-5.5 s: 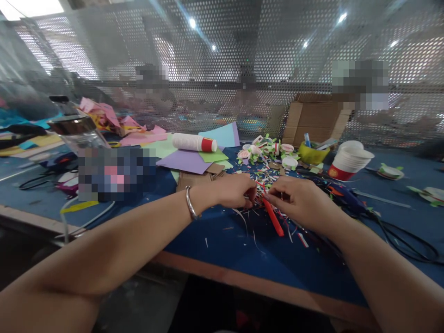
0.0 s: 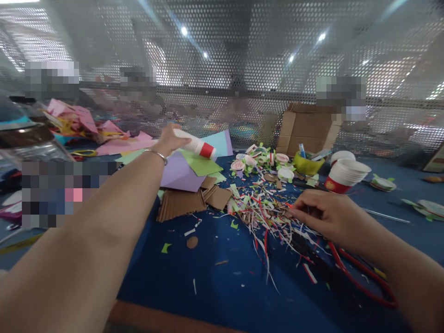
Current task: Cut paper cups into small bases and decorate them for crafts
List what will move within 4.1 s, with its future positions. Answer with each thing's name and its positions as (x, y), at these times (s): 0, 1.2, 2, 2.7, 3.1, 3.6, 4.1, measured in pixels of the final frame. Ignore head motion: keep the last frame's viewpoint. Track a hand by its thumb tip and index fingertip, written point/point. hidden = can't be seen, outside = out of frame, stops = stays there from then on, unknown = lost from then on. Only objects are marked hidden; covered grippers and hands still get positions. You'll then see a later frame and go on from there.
tall stack of paper cups: (194, 144) (225, 137) stops
red and white paper cup: hidden hidden (248, 143) (265, 204) (256, 204) (231, 179) (215, 168)
red and white paper cup: hidden hidden hidden hidden (290, 204) (279, 193) (271, 184)
left hand: (193, 138)/(186, 125) (224, 119)/(228, 118) (240, 133)/(229, 134) (283, 228)/(256, 184) (266, 211)/(254, 196) (237, 188)/(222, 163) (224, 159)/(216, 150)
right hand: (290, 211)/(296, 219) (287, 212)/(298, 221) (297, 200)/(298, 204) (284, 212)/(287, 215) (292, 210)/(298, 214) (294, 198)/(295, 199) (328, 213)/(328, 211)

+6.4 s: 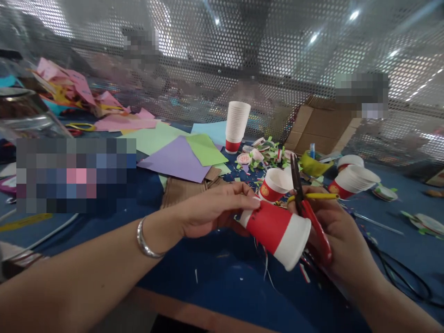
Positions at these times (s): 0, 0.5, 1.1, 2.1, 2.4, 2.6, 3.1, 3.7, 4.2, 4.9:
red and white paper cup: (276, 230) (267, 181) (257, 168) (274, 176) (267, 175) (266, 175) (265, 176) (261, 171) (265, 173) (266, 171)
red-handled scissors: (309, 215) (345, 222) (300, 244) (315, 254) (313, 239) (307, 244) (312, 246) (307, 245) (312, 248) (310, 254)
yellow pencil: (318, 196) (347, 203) (297, 222) (307, 228) (310, 219) (303, 222) (307, 223) (300, 221) (303, 223) (302, 226)
left hand: (264, 201)/(253, 200) (252, 183)/(247, 173) (251, 180)/(237, 168) (267, 205)/(249, 179) (260, 200)/(249, 165) (262, 196)/(248, 168) (259, 203)/(242, 173) (258, 196)/(237, 170) (257, 200)/(240, 173) (257, 199)/(240, 172)
right hand: (284, 220)/(291, 196) (310, 226)/(312, 195) (281, 255)/(270, 227) (285, 250)/(275, 241) (283, 234)/(271, 228) (279, 244)/(266, 229) (280, 243)/(278, 245) (276, 238)/(279, 250) (276, 241)/(283, 254) (275, 236)/(275, 252)

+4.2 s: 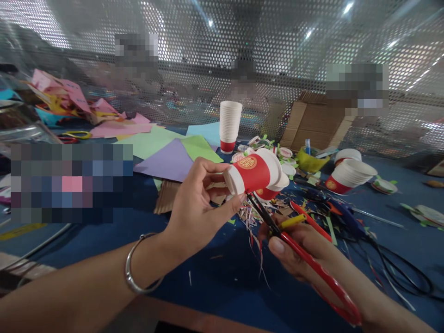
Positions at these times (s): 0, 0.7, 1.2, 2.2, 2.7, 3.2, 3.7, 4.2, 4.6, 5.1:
red and white paper cup: (253, 172) (253, 170) (266, 183) (272, 191) (268, 189) (272, 195) (272, 197) (274, 196) (273, 194) (278, 197)
red-handled scissors: (296, 247) (293, 252) (295, 245) (294, 252) (288, 247) (291, 257) (293, 260) (295, 262) (294, 262) (296, 268)
yellow pencil: (292, 221) (290, 225) (291, 216) (294, 233) (289, 228) (291, 240) (294, 242) (297, 243) (298, 248) (302, 254)
left hand: (246, 200)/(228, 173) (246, 199)/(228, 172) (258, 210)/(238, 184) (260, 221)/(247, 193) (251, 193)/(242, 192) (259, 210)/(247, 199) (254, 222)/(253, 204) (260, 206)/(242, 186) (261, 214)/(247, 198) (252, 229)/(262, 207)
right hand: (263, 240)/(275, 253) (261, 236)/(266, 251) (261, 230)/(269, 243) (253, 244)/(272, 263) (251, 238)/(271, 258) (253, 245)/(262, 257) (258, 243)/(270, 269) (260, 241)/(266, 258) (262, 242)/(267, 260) (260, 246)/(266, 262)

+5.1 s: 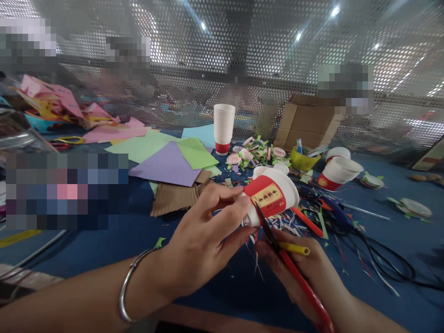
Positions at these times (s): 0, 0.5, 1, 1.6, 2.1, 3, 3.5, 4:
yellow pencil: (293, 249) (290, 242) (292, 249) (291, 242) (294, 244) (294, 246) (290, 240) (289, 238)
left hand: (246, 227)/(254, 206) (253, 217)/(243, 194) (248, 229)/(255, 205) (250, 222)/(243, 194) (252, 230)/(251, 204) (248, 228)/(248, 200) (247, 223)/(249, 208) (251, 225)/(246, 206)
right hand: (254, 243)/(261, 259) (252, 241)/(258, 253) (251, 248)/(263, 260) (251, 244)/(259, 254) (254, 245)/(260, 256) (253, 245)/(256, 253) (250, 245)/(260, 257) (251, 242)/(271, 267)

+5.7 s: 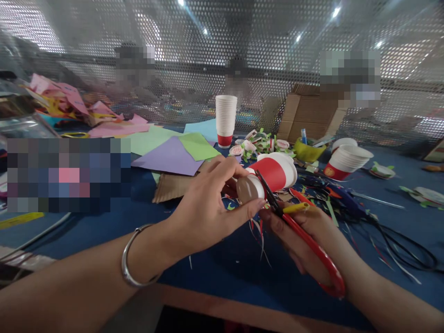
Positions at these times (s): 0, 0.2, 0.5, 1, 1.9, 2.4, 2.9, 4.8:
red and white paper cup: (272, 174) (272, 174) (270, 171) (272, 169) (256, 194) (264, 208) stops
white paper cup base: (250, 190) (250, 190) (250, 190) (250, 191) (245, 185) (240, 171) (238, 168) (245, 176)
red-handled scissors: (296, 228) (296, 230) (296, 230) (293, 228) (307, 220) (314, 205) hidden hidden
yellow pencil: (295, 208) (296, 208) (297, 211) (292, 206) (310, 202) (326, 188) hidden hidden
left hand: (260, 201)/(251, 182) (260, 203)/(251, 181) (261, 208)/(250, 181) (261, 204)/(248, 184) (253, 185)/(246, 174) (238, 165)/(238, 155) (237, 162)/(236, 153) (248, 192)/(239, 159)
right hand: (259, 212)/(272, 237) (259, 215)/(272, 236) (258, 221)/(275, 239) (254, 214)/(281, 247) (265, 204)/(282, 234) (275, 196)/(298, 222) unknown

